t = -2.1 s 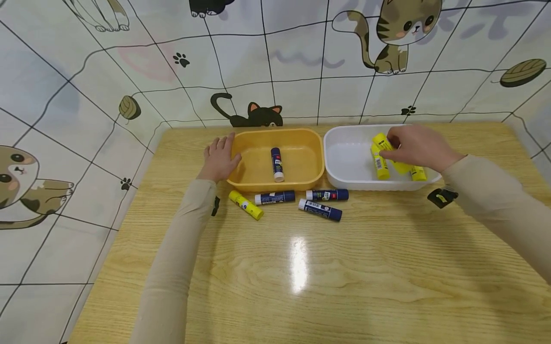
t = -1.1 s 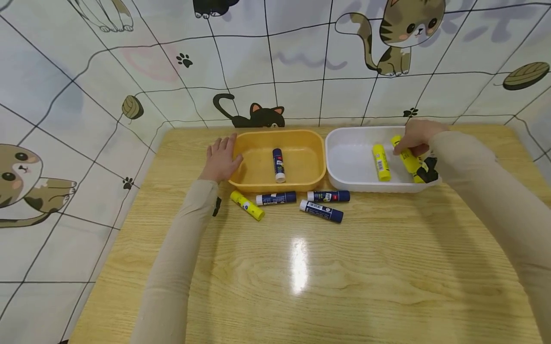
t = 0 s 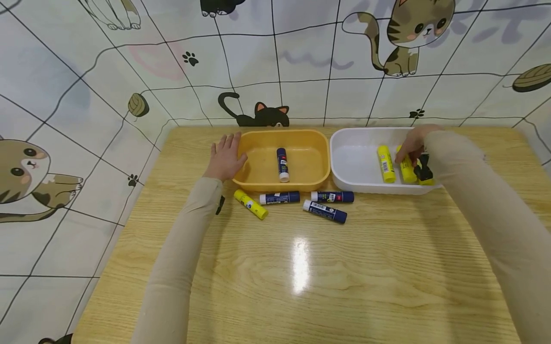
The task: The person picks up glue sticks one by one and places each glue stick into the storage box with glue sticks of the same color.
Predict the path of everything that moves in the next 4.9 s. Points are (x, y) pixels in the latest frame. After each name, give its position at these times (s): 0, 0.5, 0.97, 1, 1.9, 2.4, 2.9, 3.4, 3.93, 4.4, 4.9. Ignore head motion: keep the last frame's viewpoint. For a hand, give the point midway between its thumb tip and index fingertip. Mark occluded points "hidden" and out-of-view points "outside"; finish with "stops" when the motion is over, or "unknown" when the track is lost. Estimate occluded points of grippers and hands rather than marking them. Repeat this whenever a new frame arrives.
dark blue glue stick: (325, 211) (325, 211) (325, 211) (325, 211) (325, 211) (325, 211) (325, 213) (325, 212) (323, 216) (318, 217) (314, 205)
right hand: (404, 164) (405, 154) (383, 158) (381, 158) (344, 183) (332, 212) (326, 216) (322, 214) (321, 214) (318, 218) (312, 204)

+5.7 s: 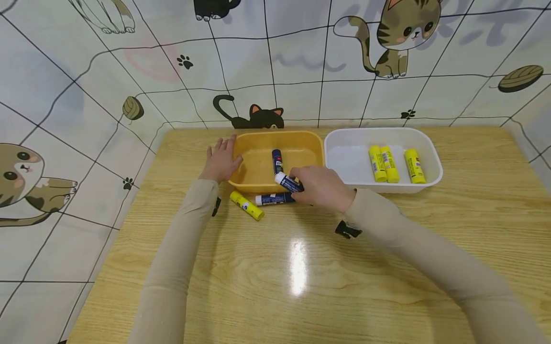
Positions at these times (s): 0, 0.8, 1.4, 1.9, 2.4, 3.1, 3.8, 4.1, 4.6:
dark blue glue stick: (294, 188) (289, 162) (296, 155) (300, 159) (288, 162) stops
right hand: (295, 191) (289, 163) (297, 158) (299, 160) (302, 155) (300, 158) (311, 163) (314, 166) (322, 173)

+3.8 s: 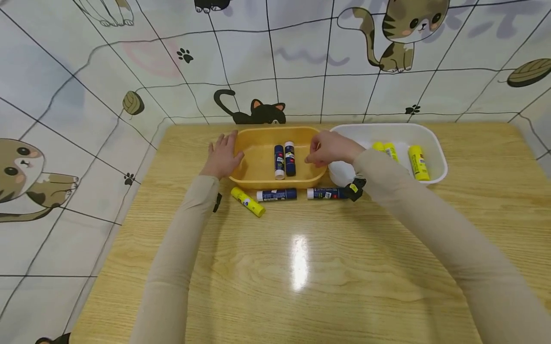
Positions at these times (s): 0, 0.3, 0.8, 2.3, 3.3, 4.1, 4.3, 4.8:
dark blue glue stick: (328, 193) (328, 193) (328, 193) (328, 196) (319, 200) (307, 187) (307, 181) (303, 161)
right hand: (313, 160) (316, 163) (324, 170) (327, 197) (318, 197) (307, 189) (306, 180) (302, 157)

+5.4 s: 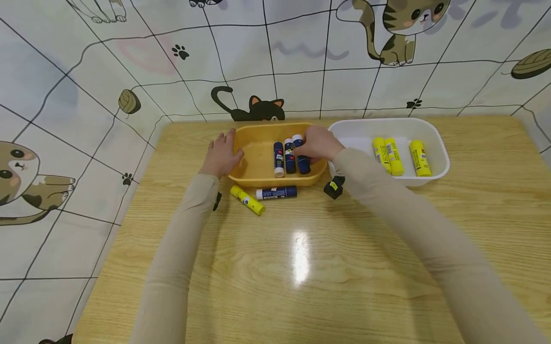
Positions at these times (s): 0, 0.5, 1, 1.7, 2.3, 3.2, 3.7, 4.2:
right hand: (301, 155) (298, 154) (298, 158) (297, 159) (294, 171) (287, 186) (303, 192) (349, 172)

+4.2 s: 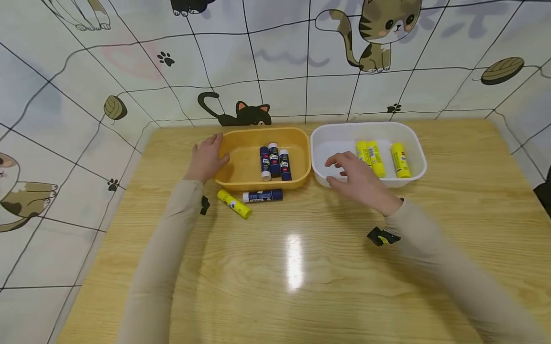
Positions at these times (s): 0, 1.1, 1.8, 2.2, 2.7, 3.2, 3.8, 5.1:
dark blue glue stick: (263, 196) (263, 196) (263, 196) (263, 196) (266, 196) (268, 198) (271, 197) (261, 153)
left hand: (228, 144) (239, 200) (254, 205) (257, 205) (260, 205) (265, 202) (282, 198) (268, 154)
right hand: (331, 174) (417, 138) (414, 139) stops

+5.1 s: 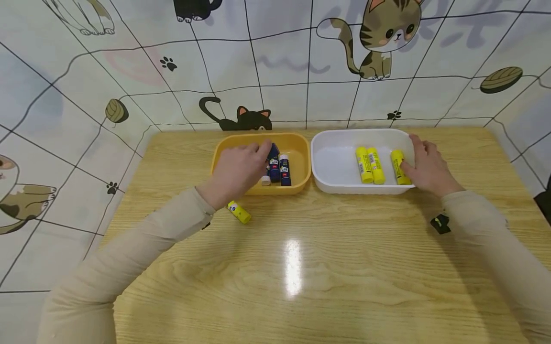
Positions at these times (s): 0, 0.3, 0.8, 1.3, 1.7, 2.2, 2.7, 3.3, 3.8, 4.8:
dark blue glue stick: (262, 158) (250, 153) (248, 152) (243, 164) (243, 172) (249, 172) (254, 171) stops
left hand: (269, 158) (257, 151) (255, 145) (249, 165) (253, 167) (258, 165) (260, 158) (258, 169) (255, 169) (258, 214)

